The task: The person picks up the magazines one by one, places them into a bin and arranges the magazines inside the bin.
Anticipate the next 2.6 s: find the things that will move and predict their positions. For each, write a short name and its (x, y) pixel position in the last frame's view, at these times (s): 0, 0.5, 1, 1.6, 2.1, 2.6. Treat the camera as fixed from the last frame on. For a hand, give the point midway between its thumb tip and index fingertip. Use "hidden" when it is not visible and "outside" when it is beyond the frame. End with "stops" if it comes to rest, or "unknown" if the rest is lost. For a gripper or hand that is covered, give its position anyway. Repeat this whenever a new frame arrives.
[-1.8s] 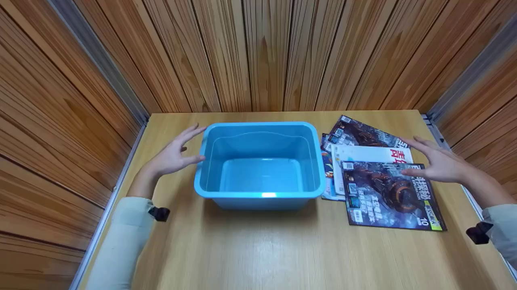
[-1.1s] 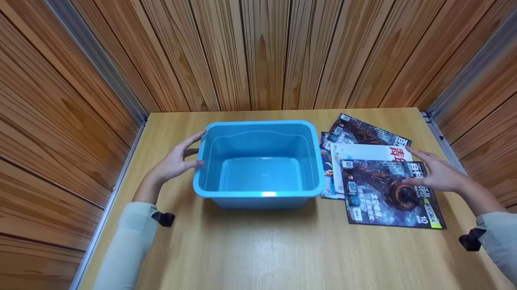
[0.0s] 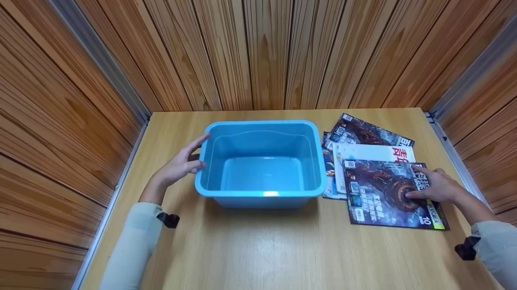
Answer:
dark magazine with spaceship cover: (393, 193) (395, 193) (394, 192) (396, 189) (396, 184) (398, 180)
right hand: (413, 180) (416, 179) (426, 178) (422, 173) (425, 164) (428, 163)

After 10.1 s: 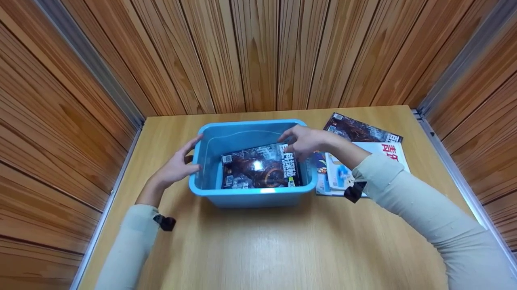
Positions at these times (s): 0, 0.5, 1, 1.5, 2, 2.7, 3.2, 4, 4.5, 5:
white magazine with red title: (376, 149) (376, 149) (376, 149) (376, 149) (376, 149) (376, 149) (376, 149) (376, 149) (376, 149) (353, 162)
right hand: (285, 146) (279, 146) (287, 143) (304, 134) (321, 133) (351, 141) (370, 147) (393, 136) (389, 150) (388, 160)

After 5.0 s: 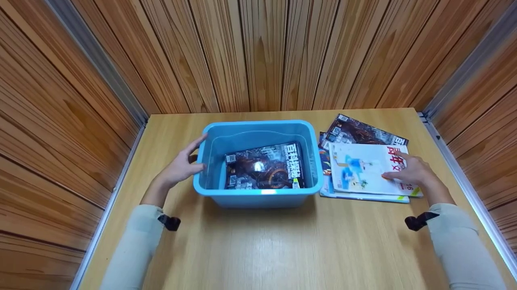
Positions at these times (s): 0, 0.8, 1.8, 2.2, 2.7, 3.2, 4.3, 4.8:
white magazine with red title: (373, 168) (376, 168) (373, 167) (373, 166) (368, 164) (370, 158) (378, 137) (386, 118)
right hand: (394, 163) (392, 164) (403, 157) (407, 154) (403, 156) (403, 149) (414, 136) (422, 117)

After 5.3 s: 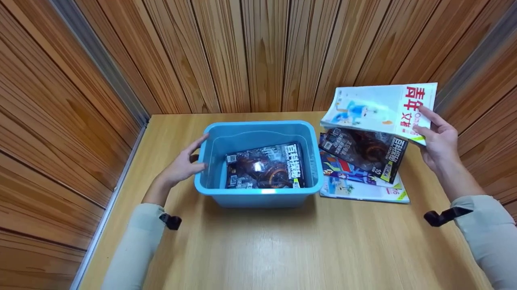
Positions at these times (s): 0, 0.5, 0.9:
white magazine with red title: (380, 110) (374, 105) (362, 103)
right hand: (419, 115) (415, 111) (405, 109)

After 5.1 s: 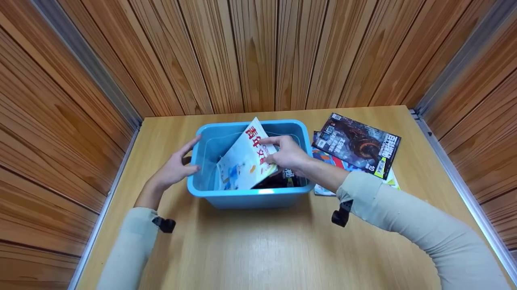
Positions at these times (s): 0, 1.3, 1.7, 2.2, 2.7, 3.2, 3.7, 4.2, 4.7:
white magazine with red title: (247, 160) (255, 168) (256, 172) stops
right hand: (265, 151) (281, 156) (283, 150) (283, 144) (291, 136) (307, 134) (327, 134) (355, 143) (366, 144)

